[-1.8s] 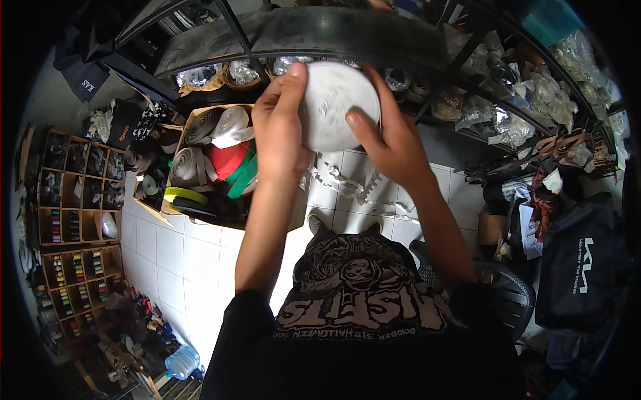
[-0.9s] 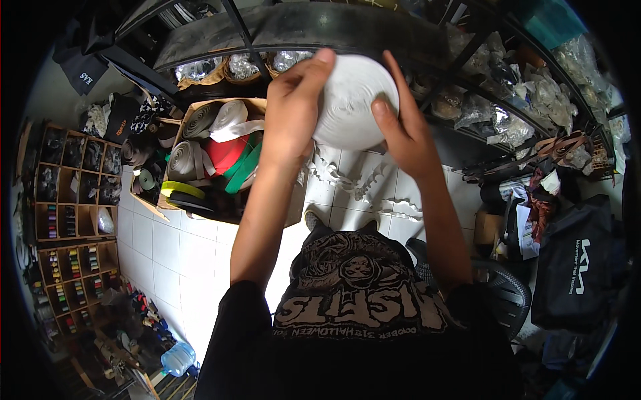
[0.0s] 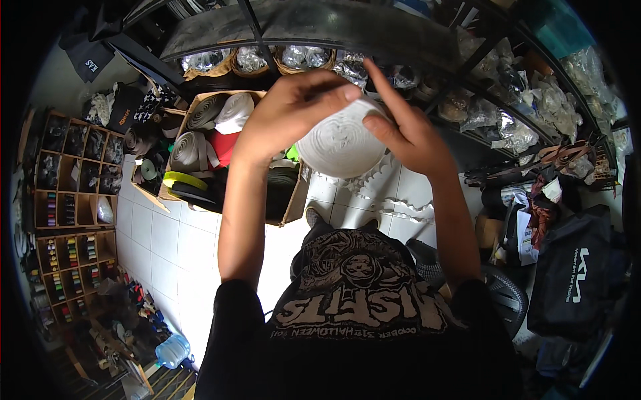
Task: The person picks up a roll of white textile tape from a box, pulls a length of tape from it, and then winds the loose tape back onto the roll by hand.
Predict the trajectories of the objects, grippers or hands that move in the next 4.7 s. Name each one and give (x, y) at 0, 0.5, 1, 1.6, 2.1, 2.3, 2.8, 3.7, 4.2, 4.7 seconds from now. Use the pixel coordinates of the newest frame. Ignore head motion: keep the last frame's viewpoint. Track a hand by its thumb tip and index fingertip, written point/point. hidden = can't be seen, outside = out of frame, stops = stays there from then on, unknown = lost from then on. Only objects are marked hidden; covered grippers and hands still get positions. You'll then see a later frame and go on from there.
roll of white textile tape: (343, 136) (339, 102) (322, 84) (331, 137) (335, 135) (338, 131) (321, 127) (355, 140) (348, 155) (341, 173)
left hand: (351, 94)/(350, 94) (316, 51)/(328, 67) (251, 58)/(288, 65) (344, 162)/(340, 106) (345, 157)/(335, 115) (339, 144)/(327, 111) (333, 146)/(316, 102) (314, 132)/(312, 124) (326, 142)/(327, 132) (353, 149)/(352, 139)
right hand: (366, 120)/(371, 62) (340, 115)/(371, 52) (346, 102)/(385, 56) (357, 165)/(345, 123) (374, 170)/(371, 113) (405, 134)/(401, 98) (389, 129)/(384, 107) (373, 147)/(389, 111) (368, 157)/(373, 124) (357, 169)/(357, 136)

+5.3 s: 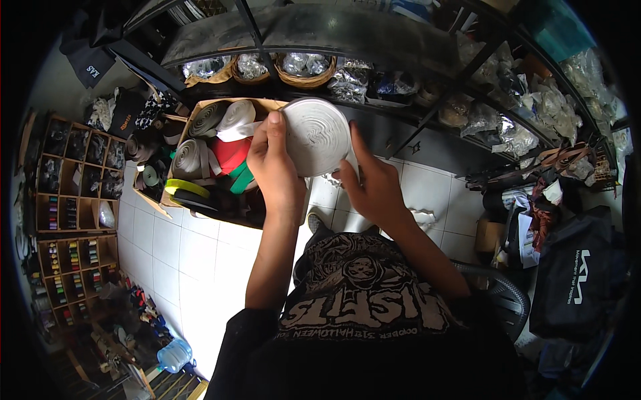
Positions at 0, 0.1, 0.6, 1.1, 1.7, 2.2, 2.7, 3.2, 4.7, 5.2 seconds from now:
roll of white textile tape: (312, 137) (314, 140) (322, 176) (331, 175) (182, 118) (155, 144) (234, 146) (280, 149) (336, 115) (344, 101)
left hand: (274, 115)/(291, 115) (271, 122)/(292, 120) (332, 155)/(326, 138) (349, 161)/(338, 143) (122, 113)/(139, 96) (105, 139)/(117, 128) (223, 121)/(217, 108) (298, 137)/(283, 108) (291, 121)/(300, 113) (329, 140)/(328, 125)
right hand: (344, 164)/(354, 125) (340, 165)/(350, 125) (346, 174)/(329, 142) (354, 170)/(338, 139) (399, 152)/(391, 138) (481, 126)/(478, 100) (484, 161)/(477, 124) (304, 172)/(300, 100) (367, 112)/(378, 75) (376, 101)/(386, 69)

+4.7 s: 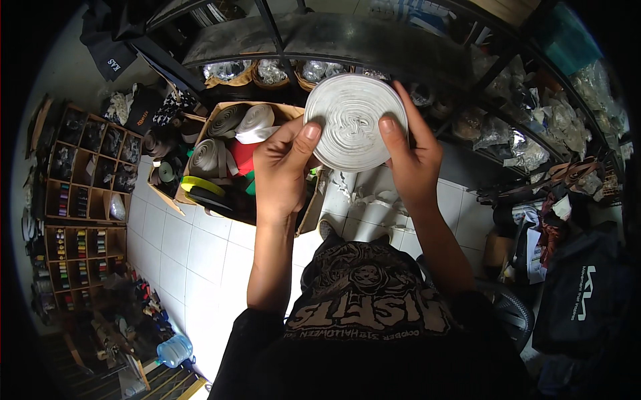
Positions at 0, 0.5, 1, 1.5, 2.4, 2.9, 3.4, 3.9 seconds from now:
roll of white textile tape: (355, 123) (362, 111) (343, 178) (346, 135) (396, 215) (359, 181) (303, 192) (310, 185)
left hand: (313, 126)/(320, 120) (347, 147)/(346, 133) (341, 142)/(335, 126) (290, 108)/(318, 118) (401, 192)/(385, 190) (320, 162)/(340, 167) (304, 172)/(306, 164) (281, 158)/(295, 155)
right hand: (384, 121)/(395, 87) (392, 112)/(403, 82) (358, 174)/(349, 139) (354, 143)/(373, 98) (400, 216)/(398, 164) (368, 185)/(378, 140) (321, 206)/(332, 142) (309, 197)/(328, 167)

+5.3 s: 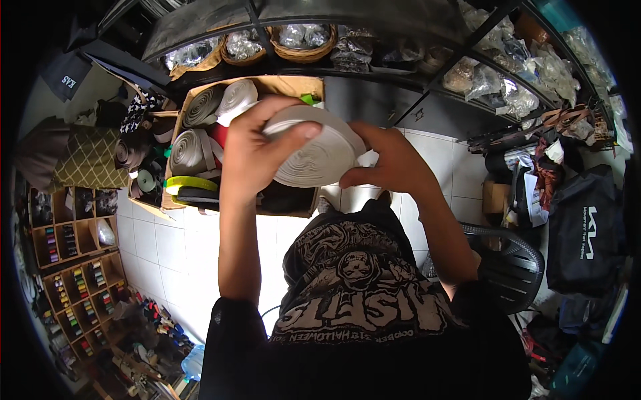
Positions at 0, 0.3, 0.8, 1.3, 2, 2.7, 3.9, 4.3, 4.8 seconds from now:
roll of white textile tape: (311, 149) (284, 137) (280, 125) (320, 139) (315, 153) (282, 119) (299, 156) (290, 157) (271, 151)
left hand: (325, 136)/(316, 116) (272, 118)/(260, 98) (217, 116)/(241, 91) (267, 125)/(285, 109) (309, 117)/(311, 108) (225, 94)/(237, 82) (305, 150)/(303, 120) (299, 156)/(295, 120) (270, 137)/(258, 108)
right hand: (336, 184)/(335, 139) (349, 158)/(341, 126) (327, 146)/(328, 102) (356, 126)/(351, 87) (330, 138)/(324, 106) (320, 140)/(327, 96) (329, 174)/(313, 105) (350, 169)/(329, 117) (356, 143)/(338, 112)

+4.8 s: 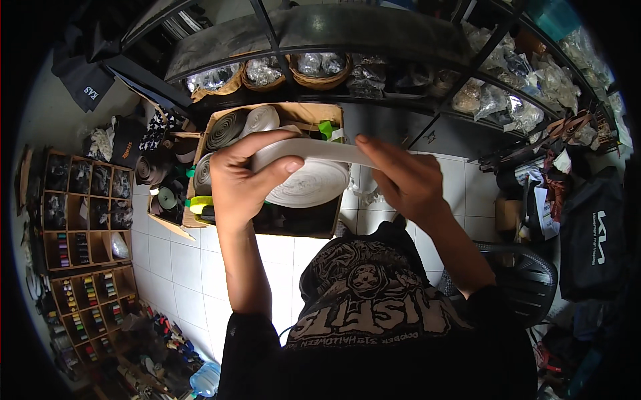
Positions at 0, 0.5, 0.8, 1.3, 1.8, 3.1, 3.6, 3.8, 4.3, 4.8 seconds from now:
roll of white textile tape: (302, 174) (304, 136) (326, 145) (322, 171) (287, 138) (319, 191) (291, 142) (290, 129) (321, 164) (337, 176)
left hand: (302, 161)/(290, 134) (251, 119)/(269, 114) (284, 127)/(292, 119) (337, 148)/(331, 133) (232, 101)/(251, 101) (333, 185)/(328, 151) (239, 117)/(237, 98) (229, 116)/(239, 96) (282, 145)/(288, 123) (345, 156)/(342, 138)
right hand: (376, 166)/(361, 139) (329, 174)/(348, 113) (349, 161)/(365, 98) (343, 177)/(334, 113) (347, 160)/(340, 112) (373, 190)/(353, 153) (355, 185)/(351, 132) (327, 188)/(347, 116) (363, 175)/(355, 114) (369, 176)/(348, 135)

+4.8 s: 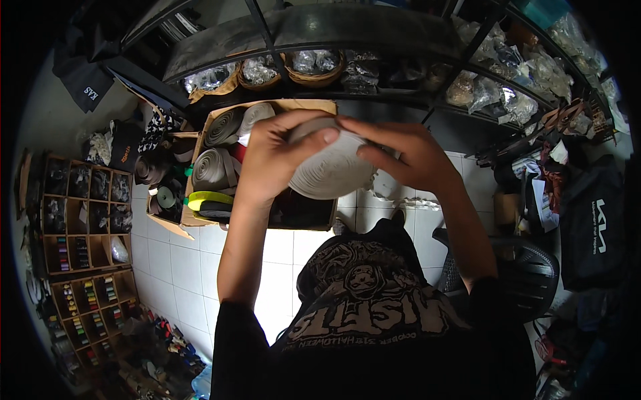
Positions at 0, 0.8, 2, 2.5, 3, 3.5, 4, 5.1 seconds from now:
roll of white textile tape: (330, 159) (307, 99) (330, 170) (318, 145) (327, 129) (324, 161) (295, 158) (316, 157)
left hand: (337, 138)/(334, 123) (247, 108)/(274, 83) (332, 179)/(331, 148) (300, 126)/(286, 105) (275, 113)/(284, 101) (336, 144)/(333, 127) (307, 142)/(298, 115) (304, 128)/(308, 119)
right hand: (362, 160)/(340, 120) (325, 143)/(370, 82) (393, 160)/(376, 143) (358, 168)/(356, 120) (342, 161)/(363, 99) (342, 179)/(321, 114) (363, 147)/(348, 126) (345, 159)/(347, 127)

